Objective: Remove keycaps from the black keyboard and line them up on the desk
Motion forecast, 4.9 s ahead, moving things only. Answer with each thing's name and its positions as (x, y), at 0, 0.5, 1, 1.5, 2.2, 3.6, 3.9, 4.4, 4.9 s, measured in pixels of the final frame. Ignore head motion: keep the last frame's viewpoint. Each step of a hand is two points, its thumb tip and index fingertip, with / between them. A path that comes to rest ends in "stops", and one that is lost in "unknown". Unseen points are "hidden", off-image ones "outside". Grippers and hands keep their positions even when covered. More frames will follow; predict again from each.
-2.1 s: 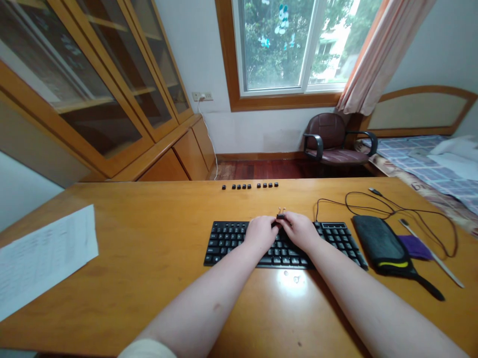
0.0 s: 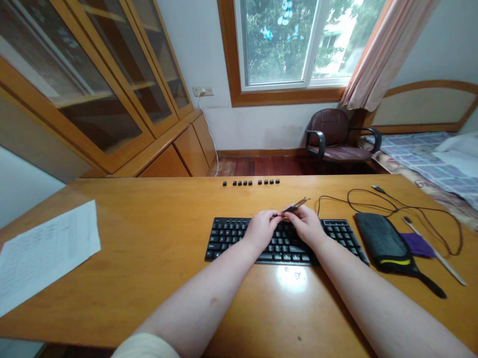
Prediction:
black keycap puller with metal prongs: (291, 209) (293, 212) (292, 213) (292, 216) (299, 179) (291, 178) (301, 170) (296, 205) (290, 209)
black keycap: (279, 214) (276, 214) (270, 210) (281, 212) (294, 182) (287, 182) stops
left hand: (282, 218)/(284, 217) (277, 210)/(281, 213) (271, 204)/(271, 205) (279, 216)/(275, 203) (278, 222)/(278, 217) (278, 222)/(279, 220) (279, 224)/(279, 219) (283, 226)/(282, 215) (286, 223)/(286, 220)
right hand: (285, 213)/(283, 213) (286, 215)/(282, 214) (286, 216)/(282, 214) (278, 219)/(278, 210) (294, 185)/(294, 181) (287, 184)/(288, 180) (296, 172)/(294, 175) (292, 210)/(290, 207) (288, 212)/(285, 212)

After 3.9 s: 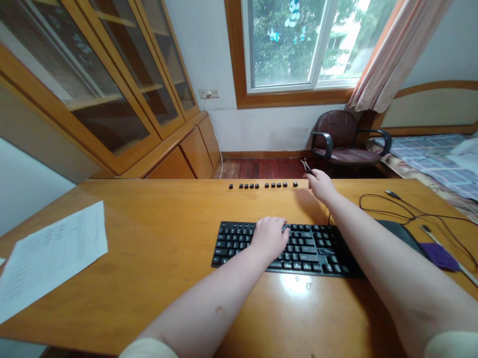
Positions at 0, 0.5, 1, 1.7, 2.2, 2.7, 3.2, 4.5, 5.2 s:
black keycap puller with metal prongs: (310, 173) (306, 210) (299, 214) (301, 216) (302, 214) (306, 212) (310, 213) (320, 211) (317, 219)
black keycap: hidden hidden hidden hidden (295, 226) (293, 222) (295, 219) (294, 216) (297, 216)
left hand: (288, 230)/(287, 224) (292, 231)/(291, 220) (295, 229)/(295, 225) (295, 228)/(295, 225) (297, 229)/(297, 224) (297, 226)/(297, 219) (296, 223)/(296, 219) (292, 218)/(297, 212) (295, 220)/(295, 210)
right hand: (305, 175)/(303, 179) (303, 215)/(300, 212) (298, 217)/(295, 218) (298, 220)/(297, 222) (300, 218)/(298, 219) (304, 214)/(302, 215) (306, 215)/(303, 215) (315, 212)/(312, 213) (299, 221)/(297, 214)

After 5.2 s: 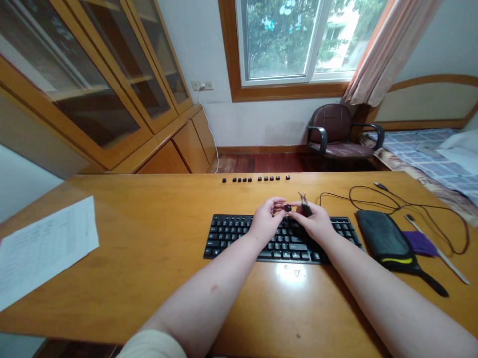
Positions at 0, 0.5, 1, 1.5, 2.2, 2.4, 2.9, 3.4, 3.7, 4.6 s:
black keycap puller with metal prongs: (306, 210) (311, 174) (300, 173) (300, 171) (299, 171) (300, 171) (306, 174) (294, 204) (290, 205) (292, 209)
black keycap: (288, 208) (299, 179) (293, 177) stops
left hand: (286, 212)/(285, 202) (286, 219)/(288, 213) (287, 220)/(288, 215) (287, 220)/(288, 216) (287, 221)/(288, 216) (287, 221)/(288, 216) (291, 224)/(289, 217) (285, 222)/(281, 218) (283, 221)/(284, 219) (289, 221)/(289, 218)
right hand: (289, 213)/(287, 206) (301, 182)/(301, 178) (295, 180)/(295, 177) (295, 180)/(295, 177) (295, 180)/(295, 177) (295, 180)/(295, 176) (304, 177)/(298, 179) (289, 208)/(288, 205) (287, 209)/(284, 206) (287, 213)/(290, 218)

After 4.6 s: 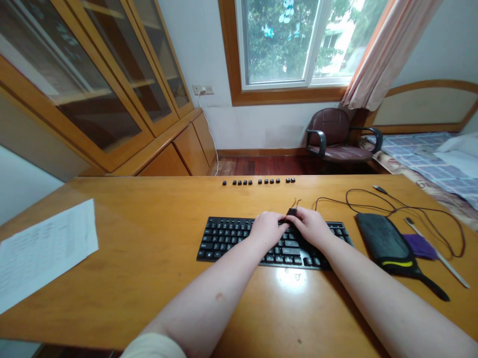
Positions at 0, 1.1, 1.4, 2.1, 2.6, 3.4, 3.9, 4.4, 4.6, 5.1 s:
black keycap puller with metal prongs: (292, 212) (298, 208) (298, 211) (299, 211) (301, 212) (304, 213) (303, 220) (303, 216) (306, 214) (304, 219)
left hand: (289, 224)/(289, 221) (287, 219)/(287, 213) (287, 216)/(287, 214) (287, 218)/(290, 212) (287, 215)/(288, 210) (285, 210)/(288, 211) (285, 208)/(285, 209) (283, 208)/(282, 208) (283, 209)/(280, 204) (288, 217)/(287, 202)
right hand: (287, 216)/(290, 221) (292, 212)/(290, 211) (291, 215)/(285, 215) (292, 213)/(288, 213) (294, 214)/(289, 212) (295, 216)/(291, 214) (294, 220)/(290, 218) (292, 219)/(289, 218) (297, 218)/(295, 219) (289, 220)/(284, 210)

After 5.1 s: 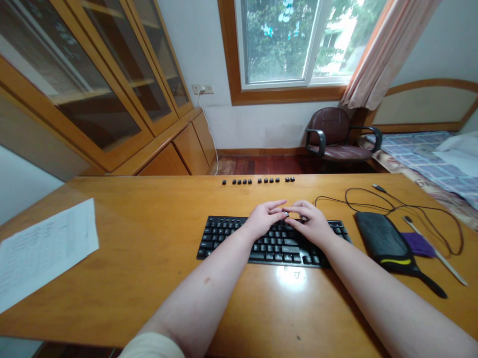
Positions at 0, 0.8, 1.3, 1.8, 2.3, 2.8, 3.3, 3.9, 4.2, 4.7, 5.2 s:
black keycap puller with metal prongs: (304, 218) (315, 171) (304, 173) (304, 174) (304, 174) (311, 166) (303, 204) (295, 209) (296, 214) (298, 210) (297, 214)
black keycap: (287, 215) (306, 176) (299, 179) stops
left hand: (287, 216)/(286, 201) (279, 215)/(284, 214) (277, 215)/(281, 216) (277, 216)/(281, 216) (277, 215)/(281, 216) (278, 217)/(282, 214) (294, 225)/(292, 215) (292, 224)/(288, 222) stops
right hand: (288, 219)/(284, 209) (307, 180)/(307, 176) (299, 182)/(300, 178) (300, 183)/(299, 178) (300, 184)/(299, 179) (305, 169)/(305, 169) (301, 207)/(300, 204) (294, 212)/(293, 212) (295, 217)/(293, 219) (297, 213)/(295, 215) (295, 217)/(294, 220)

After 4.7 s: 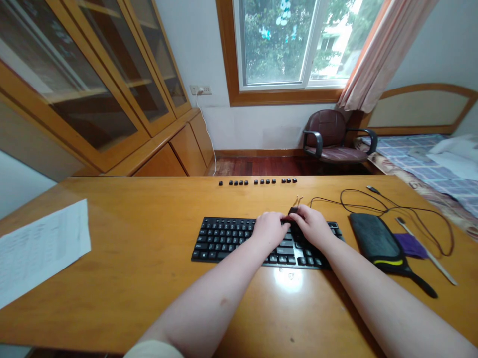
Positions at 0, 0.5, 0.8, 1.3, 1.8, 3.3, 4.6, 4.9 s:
black keycap puller with metal prongs: (294, 211) (293, 215) (293, 212) (298, 208) (300, 209) (305, 208) (328, 196) (315, 176)
black keycap: hidden hidden hidden (287, 217) (285, 215) (284, 209) (309, 192) (309, 180)
left hand: (290, 224)/(289, 220) (289, 224)/(287, 222) (289, 224)/(288, 222) (290, 221)/(289, 216) (289, 219)/(289, 214) (284, 210)/(287, 206) (290, 224)/(293, 218) (290, 226)/(290, 224)
right hand: (292, 214)/(291, 216) (291, 218)/(290, 221) (292, 216)/(291, 218) (295, 212)/(293, 211) (296, 213)/(293, 212) (300, 211)/(298, 207) (307, 196)/(308, 190) (308, 183)/(308, 180)

